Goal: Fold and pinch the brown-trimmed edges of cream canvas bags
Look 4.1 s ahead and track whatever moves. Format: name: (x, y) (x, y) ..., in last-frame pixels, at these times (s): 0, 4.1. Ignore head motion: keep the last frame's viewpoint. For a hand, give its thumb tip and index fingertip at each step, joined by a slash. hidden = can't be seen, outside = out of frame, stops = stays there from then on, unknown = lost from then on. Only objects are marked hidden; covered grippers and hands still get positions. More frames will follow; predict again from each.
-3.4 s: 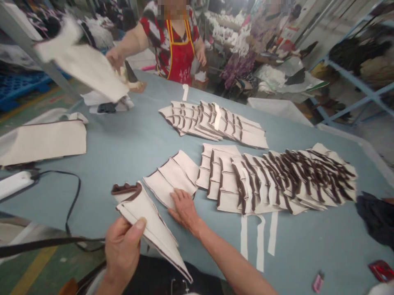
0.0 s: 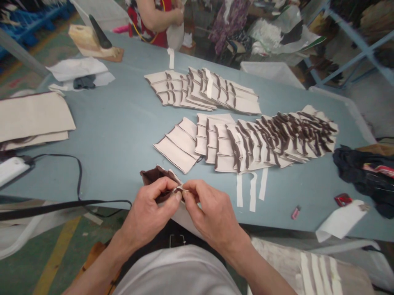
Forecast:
cream canvas bag with brown trim: (172, 197) (201, 176)
white fabric strip: (240, 146) (243, 136)
left hand: (177, 193)/(179, 200) (195, 169)/(192, 178)
right hand: (187, 191)/(182, 192) (241, 133)/(237, 137)

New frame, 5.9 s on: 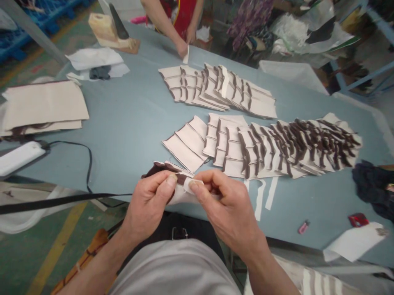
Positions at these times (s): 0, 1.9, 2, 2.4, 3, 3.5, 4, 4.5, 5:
cream canvas bag with brown trim: (177, 188) (181, 186) (179, 186) (179, 185) (171, 183) (161, 175) (181, 207) (184, 219) (185, 227)
white fabric strip: (190, 185) (184, 176) (184, 176) (182, 178) (185, 192) (187, 200) (190, 211) (186, 238) (174, 248)
right hand: (192, 182)/(191, 188) (184, 172)/(185, 178) (183, 172)/(184, 177) (181, 174)/(182, 179) (180, 176)/(184, 183) (181, 177)/(180, 184) (201, 159)/(198, 158) (179, 202)/(200, 202) (166, 228)/(194, 212)

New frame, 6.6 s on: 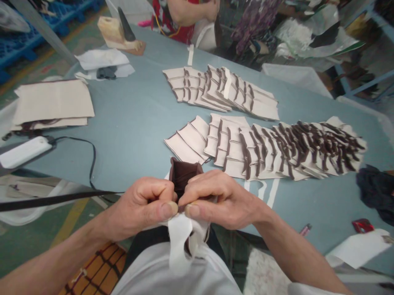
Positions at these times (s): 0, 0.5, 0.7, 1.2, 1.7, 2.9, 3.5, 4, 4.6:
cream canvas bag with brown trim: (188, 205) (184, 207) (187, 206) (191, 229) (187, 230) (234, 208) (239, 208) (241, 215) (221, 216)
white fabric strip: (178, 244) (177, 236) (176, 230) (164, 275) (137, 241) (202, 165) (188, 182) hidden hidden
left hand: (179, 204)/(148, 213) (170, 189)/(154, 208) (178, 181)/(157, 203) (172, 210)/(144, 218) (157, 175)/(149, 192) (207, 173)/(202, 165) (190, 191)/(185, 181) (209, 198)/(224, 178) (223, 200)/(218, 202)
right hand: (180, 216)/(180, 222) (178, 197)/(178, 206) (179, 191)/(182, 201) (175, 214)/(194, 206) (216, 198)/(229, 192) (245, 192)/(267, 205) (254, 209)/(266, 210) (230, 211)/(250, 210) (213, 218)/(233, 204)

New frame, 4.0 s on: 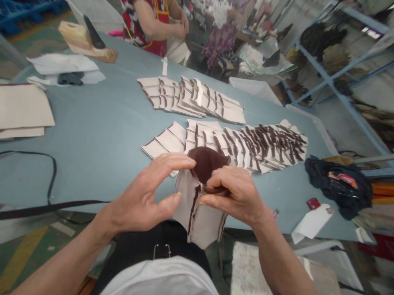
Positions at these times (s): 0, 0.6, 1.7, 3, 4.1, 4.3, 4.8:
cream canvas bag with brown trim: (203, 201) (189, 206) (164, 198) (170, 202) (161, 214) (164, 214) (155, 218)
left hand: (178, 192)/(190, 173) (190, 192)/(187, 195) (164, 179)/(169, 181) (166, 182)/(160, 193) (160, 194)/(146, 209) (160, 199)/(142, 219) (159, 195)/(141, 207)
right hand: (193, 199)/(212, 196) (180, 207)/(200, 195) (177, 181)/(177, 183) (181, 188)/(178, 194) (167, 193)/(170, 203) (160, 192)/(171, 205) (159, 196)/(170, 192)

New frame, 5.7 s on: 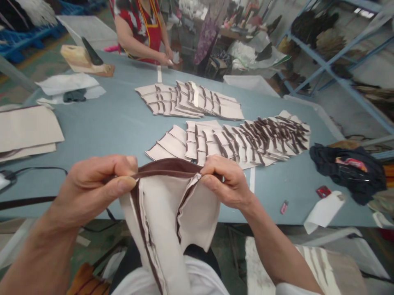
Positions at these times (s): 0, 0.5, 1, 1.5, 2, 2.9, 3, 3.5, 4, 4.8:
cream canvas bag with brown trim: (172, 220) (203, 213) (206, 225) (193, 213) (184, 197) (179, 190) (178, 191) (180, 189) (179, 186) (184, 188)
left hand: (139, 178)/(125, 196) (199, 197)/(190, 189) (192, 189)/(189, 196) (186, 180)/(181, 194) (179, 175)/(177, 187) (173, 168)/(169, 181) (173, 166)/(169, 180) (174, 167)/(172, 178) (173, 164)/(167, 174) (168, 167)/(167, 173)
right hand: (199, 178)/(201, 186) (200, 187)/(209, 195) (201, 192)/(209, 198) (193, 187)/(198, 188) (190, 177)/(187, 178) (182, 177)/(179, 173) (179, 177)/(179, 173) (182, 169)/(180, 171) (180, 174)/(177, 170) (176, 169)/(181, 172)

